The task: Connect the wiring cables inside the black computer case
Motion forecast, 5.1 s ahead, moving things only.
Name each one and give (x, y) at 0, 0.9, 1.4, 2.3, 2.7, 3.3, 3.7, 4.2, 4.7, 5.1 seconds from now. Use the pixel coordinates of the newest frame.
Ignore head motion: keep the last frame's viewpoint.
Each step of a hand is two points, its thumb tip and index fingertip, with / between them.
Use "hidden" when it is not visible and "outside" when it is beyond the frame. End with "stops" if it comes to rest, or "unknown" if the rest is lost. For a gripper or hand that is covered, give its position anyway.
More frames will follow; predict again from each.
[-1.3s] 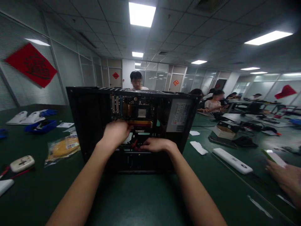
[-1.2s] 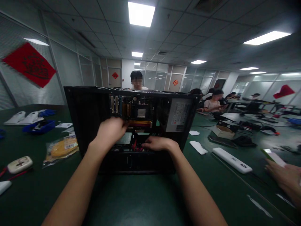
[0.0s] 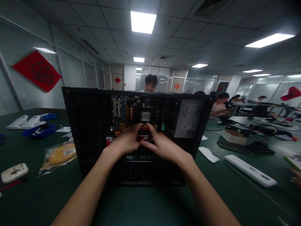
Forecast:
multicolored power cable bundle with black connector: (144, 137) (144, 151) (127, 133) (135, 138) (148, 123) (149, 118) (145, 129) (145, 134) (145, 142) (144, 142)
left hand: (139, 141)/(144, 128) (140, 154)/(145, 152) (132, 141)/(136, 128) (134, 144)/(139, 126) (152, 134)/(148, 132) (148, 120)/(152, 122) (141, 125)/(143, 129) (140, 130)/(141, 135) (141, 140)/(139, 147) (140, 141)/(140, 146)
right hand: (141, 143)/(143, 124) (140, 128)/(137, 126) (131, 134)/(128, 134) (134, 131)/(136, 139) (148, 115)/(146, 123) (153, 111)/(148, 115) (147, 120)/(143, 126) (148, 134)/(146, 138) (149, 142)/(148, 147) (149, 141)/(147, 144)

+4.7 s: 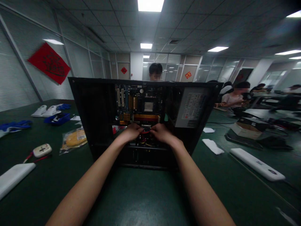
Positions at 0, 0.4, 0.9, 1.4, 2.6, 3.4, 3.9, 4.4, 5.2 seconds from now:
left hand: (143, 129)/(141, 136) (142, 130)/(142, 135) (145, 129)/(142, 134) (142, 129)/(142, 135) (142, 128)/(142, 131) (143, 126)/(141, 132) (141, 127)/(140, 131) (141, 127)/(140, 131) (146, 130)/(145, 130)
right hand: (151, 132)/(149, 136) (151, 130)/(150, 133) (151, 129)/(150, 131) (152, 130)/(151, 131) (152, 130)/(150, 131) (152, 129)/(151, 129) (145, 112)/(145, 100) (146, 120)/(145, 104) (150, 126)/(147, 127)

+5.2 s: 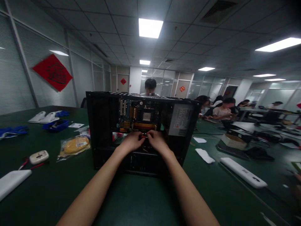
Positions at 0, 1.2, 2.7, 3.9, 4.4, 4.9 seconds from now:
multicolored power cable bundle with black connector: (145, 138) (146, 148) (144, 133) (144, 129) stops
left hand: (144, 138)/(143, 138) (145, 147)/(146, 150) (142, 123)/(143, 129) (142, 127)/(142, 125) (145, 129)/(145, 127) (142, 126)/(140, 123)
right hand: (148, 134)/(145, 135) (143, 152)/(145, 155) (145, 127)/(144, 132) (146, 125)/(145, 126) (147, 125)/(146, 125) (147, 126)/(145, 122)

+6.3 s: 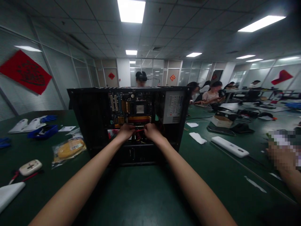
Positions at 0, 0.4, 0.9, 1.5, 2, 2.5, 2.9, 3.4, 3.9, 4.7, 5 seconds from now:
multicolored power cable bundle with black connector: (139, 131) (139, 130) (140, 131) (140, 130) (142, 129) (143, 129) (141, 131) hidden hidden (137, 128) (139, 123)
left hand: (134, 131)/(137, 129) (134, 130)/(137, 130) (135, 130)/(137, 131) (135, 128)/(136, 126) (139, 131)/(138, 130) (141, 132)/(141, 134) (138, 127)/(139, 128) (136, 127)/(137, 129) (137, 127)/(139, 129) (132, 121)/(135, 119) (135, 121)/(136, 117)
right hand: (145, 130)/(144, 131) (145, 129)/(144, 131) (146, 129)/(144, 131) (144, 128)/(145, 129) (146, 122)/(145, 127) (145, 120)/(145, 126) (144, 130)/(142, 131) unknown

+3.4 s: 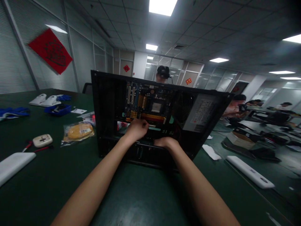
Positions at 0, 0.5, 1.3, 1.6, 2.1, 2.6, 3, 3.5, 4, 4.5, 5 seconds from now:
multicolored power cable bundle with black connector: hidden hidden (149, 126) (153, 121) (152, 121) (150, 126) (150, 129) stops
left hand: (148, 125)/(149, 127) (150, 125)/(151, 128) (145, 117)/(148, 116) (149, 118)/(151, 114) (149, 119)/(150, 114) (145, 122)/(146, 119) (146, 127)/(146, 127) stops

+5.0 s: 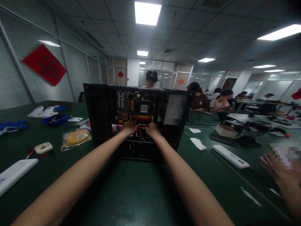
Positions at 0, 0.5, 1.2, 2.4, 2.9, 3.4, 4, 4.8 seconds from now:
multicolored power cable bundle with black connector: (142, 129) (143, 128) (141, 126) (142, 137) (141, 132) (140, 127) (140, 122) (141, 127)
left hand: (138, 126)/(137, 129) (141, 129)/(143, 128) (140, 127)/(142, 130) (141, 131)/(143, 133) (142, 131)/(143, 132) (139, 123)/(141, 123) (138, 118)/(140, 117) (137, 123)/(139, 120)
right hand: (147, 128)/(145, 129) (144, 127)/(144, 131) (140, 124)/(140, 125) (145, 141)/(144, 141) unknown

